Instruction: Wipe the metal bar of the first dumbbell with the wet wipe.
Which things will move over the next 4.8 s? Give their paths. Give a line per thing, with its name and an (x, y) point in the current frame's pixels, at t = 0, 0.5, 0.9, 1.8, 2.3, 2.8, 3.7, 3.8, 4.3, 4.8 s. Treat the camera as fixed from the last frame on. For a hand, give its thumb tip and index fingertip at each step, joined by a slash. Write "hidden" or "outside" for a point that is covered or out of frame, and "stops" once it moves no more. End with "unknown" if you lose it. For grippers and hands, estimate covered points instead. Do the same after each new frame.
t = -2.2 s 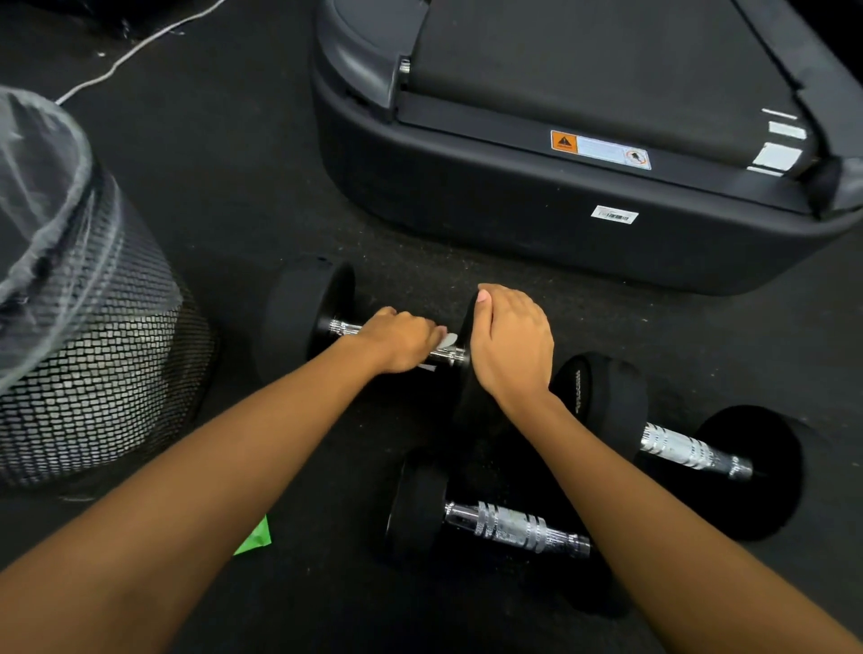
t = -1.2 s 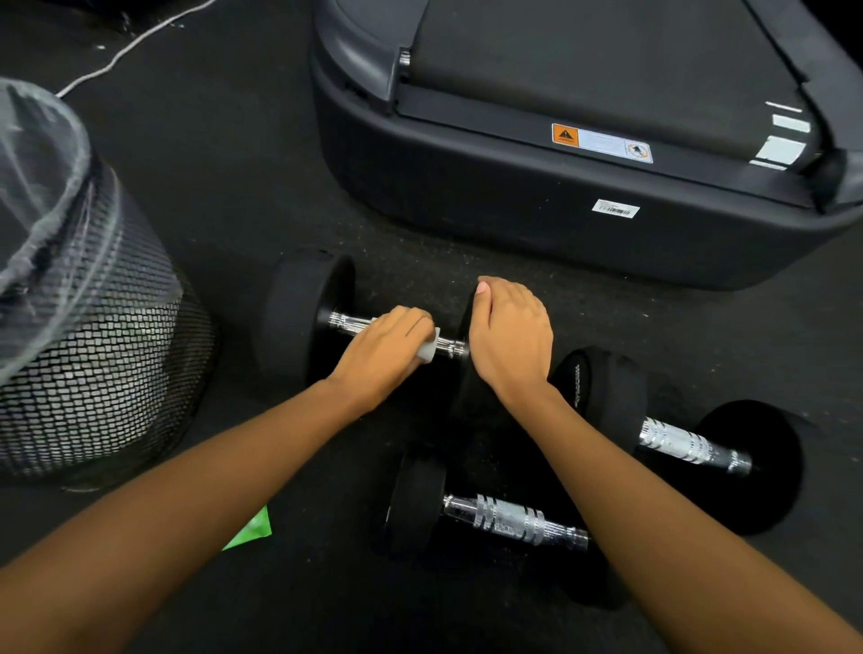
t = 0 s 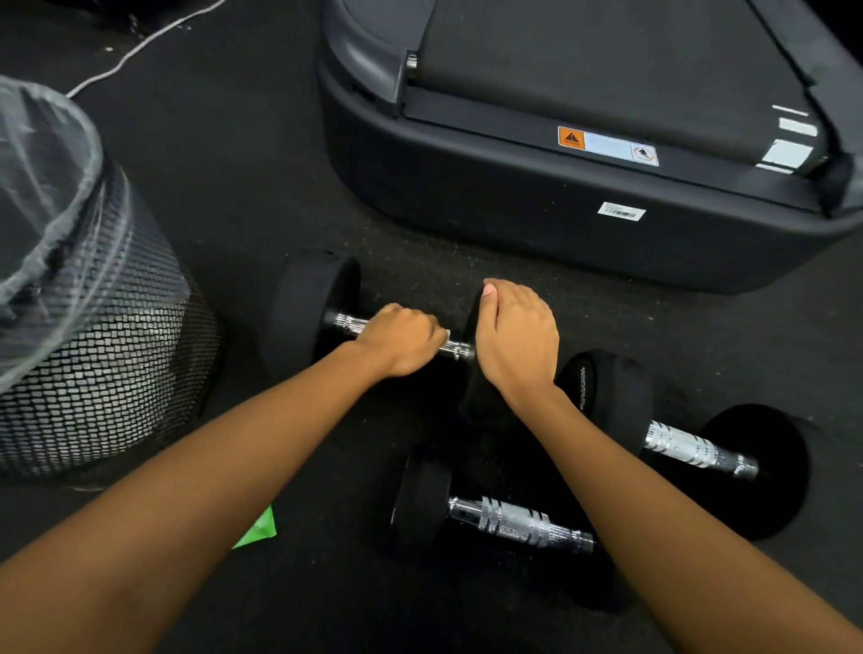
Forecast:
white wet wipe: hidden hidden (457, 352) (430, 347) (443, 342) (442, 345) (447, 351) (432, 349) (445, 353) (450, 344)
left hand: (443, 322)/(431, 335) (462, 330)/(444, 347) (447, 363)/(454, 333) (419, 358)/(421, 331) (439, 333)/(446, 330) (441, 326)/(441, 331) (443, 358)/(440, 346) (429, 356)/(428, 341) (441, 344)/(450, 326) (445, 323)/(442, 330)

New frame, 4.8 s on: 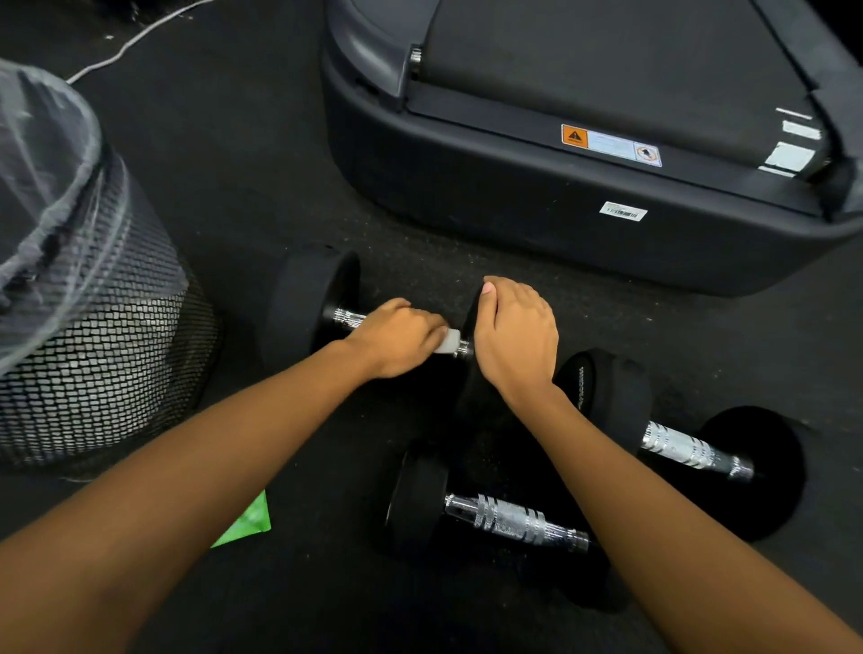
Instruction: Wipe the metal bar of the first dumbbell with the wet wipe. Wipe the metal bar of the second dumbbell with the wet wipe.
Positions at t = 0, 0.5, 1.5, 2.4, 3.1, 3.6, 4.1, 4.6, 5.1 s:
white wet wipe: (449, 341) (452, 342) (431, 346) (447, 348) (456, 308) (686, 320) (727, 392) (645, 421) (630, 428)
left hand: (444, 320)/(441, 327) (448, 325)/(445, 331) (422, 356)/(432, 332) (439, 353)/(453, 330) (455, 303)/(465, 294) (684, 333)/(712, 290) (727, 385)/(728, 346) (657, 379)/(658, 351) (664, 386)/(640, 361)
right hand: (493, 285)/(485, 285) (493, 285)/(485, 285) (491, 286)/(485, 283) (489, 289)/(485, 282) (502, 288)/(497, 314) (700, 315)/(690, 314) (735, 390)/(737, 366) (653, 410)/(655, 388) (644, 422)/(628, 406)

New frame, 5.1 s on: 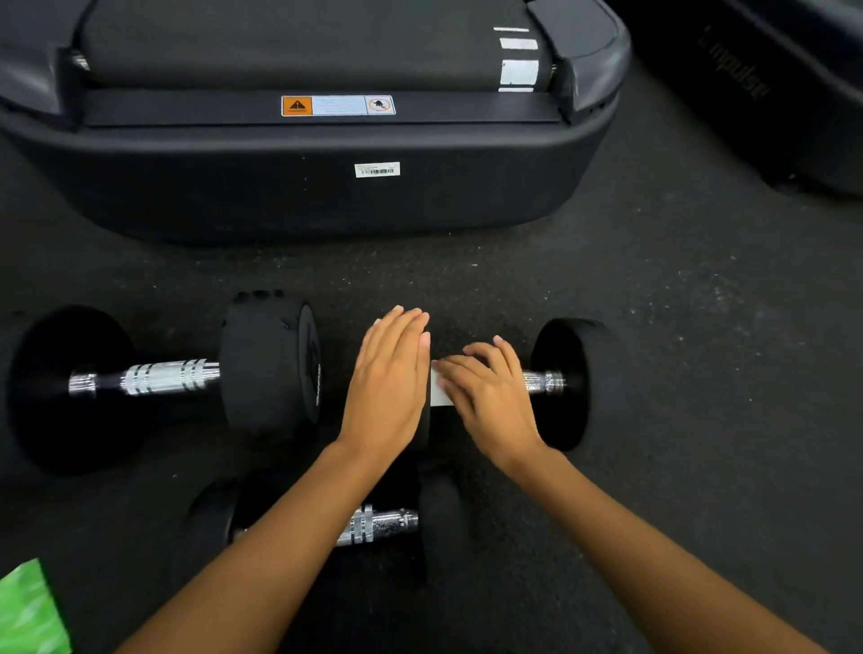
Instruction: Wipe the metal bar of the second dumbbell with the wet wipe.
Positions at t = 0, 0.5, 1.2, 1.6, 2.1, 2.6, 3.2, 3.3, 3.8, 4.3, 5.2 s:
white wet wipe: (441, 384) (452, 388) (448, 387) (448, 388) (453, 385) (471, 383) (465, 384) (452, 382) (439, 379) (445, 388) (466, 383)
right hand: (446, 374)/(439, 362) (450, 395)/(439, 374) (437, 386)/(433, 365) (453, 382)/(439, 361) (451, 390)/(438, 365) (471, 376)/(457, 358) (463, 391)/(462, 366) (452, 394)/(450, 369) (443, 398)/(439, 381) (443, 382)/(431, 363) (461, 380)/(453, 358)

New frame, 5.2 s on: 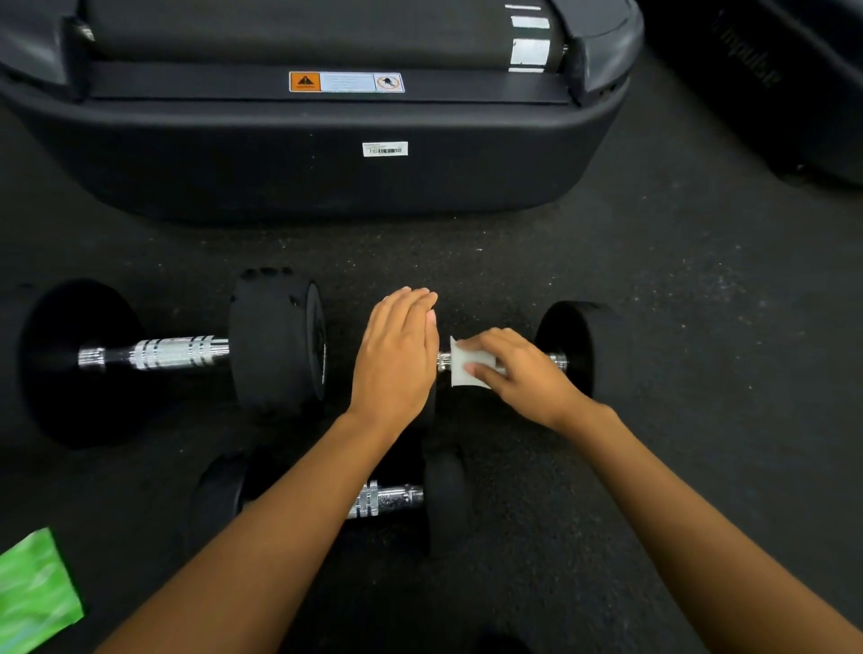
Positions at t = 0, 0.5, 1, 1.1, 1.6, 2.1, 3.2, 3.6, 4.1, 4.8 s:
white wet wipe: (471, 364) (474, 361) (458, 357) (445, 358) (450, 367) (449, 367) (469, 365) (453, 364) (463, 367) (473, 364)
right hand: (466, 361)/(458, 339) (478, 356)/(467, 335) (469, 343)/(460, 343) (452, 348)/(443, 343) (440, 366)/(435, 344) (444, 380)/(440, 355) (466, 361)/(455, 342) (461, 355)/(445, 338) (460, 365)/(447, 345) (472, 376)/(470, 352)

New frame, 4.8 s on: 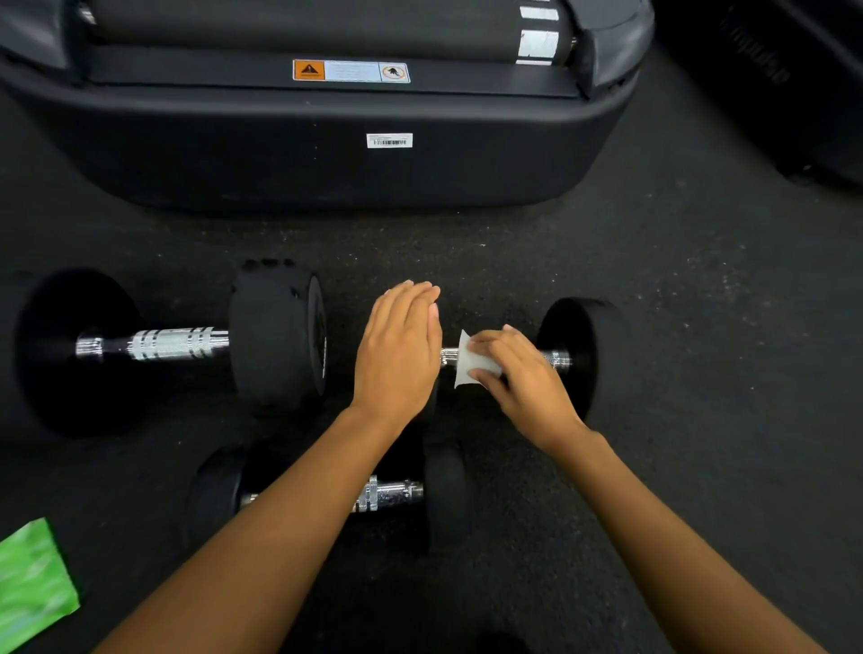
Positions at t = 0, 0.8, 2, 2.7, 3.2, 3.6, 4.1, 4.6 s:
white wet wipe: (475, 360) (459, 357) (454, 358) (455, 365) (457, 355) (478, 358) (447, 362) (445, 364)
right hand: (474, 372)/(472, 348) (462, 351)/(450, 329) (441, 350)/(435, 333) (452, 369)/(443, 340) (450, 344)/(443, 329) (474, 361)/(463, 322) (444, 343)/(436, 340) (447, 356)/(438, 340)

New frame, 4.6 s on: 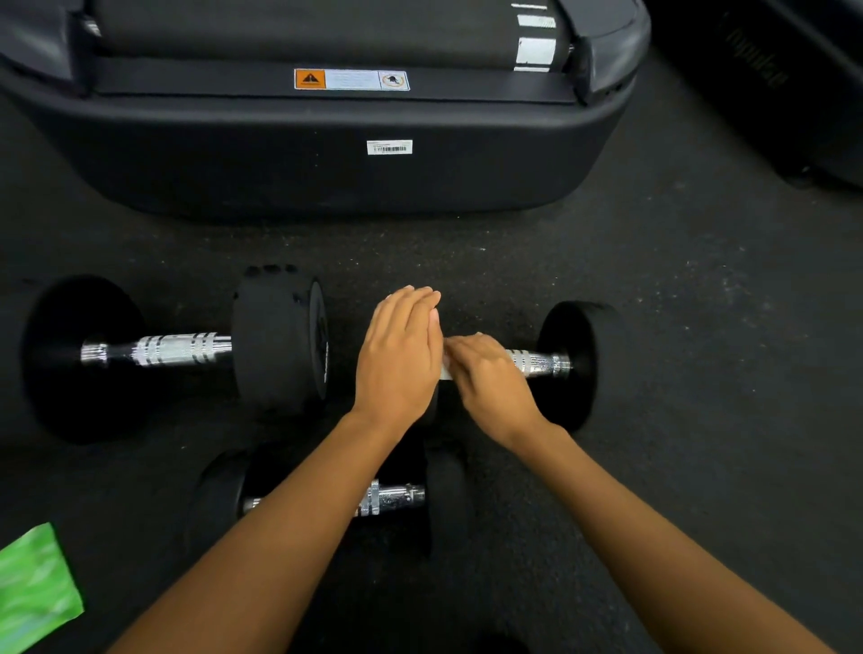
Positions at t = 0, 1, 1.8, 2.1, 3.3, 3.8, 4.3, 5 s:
white wet wipe: (446, 368) (454, 358) (452, 361) (482, 365) (548, 370) (557, 361) (547, 363) (554, 359)
left hand: (429, 310)/(429, 297) (432, 310)/(429, 296) (433, 310)/(430, 298) (436, 313)/(433, 298) (543, 381)/(544, 354) (550, 356)/(538, 360) (546, 345)/(540, 339) (550, 344)/(536, 348)
right hand: (448, 360)/(438, 345) (467, 346)/(455, 336) (451, 348)/(443, 345) (489, 376)/(481, 350) (590, 305)/(571, 297) (590, 298)/(571, 294) stops

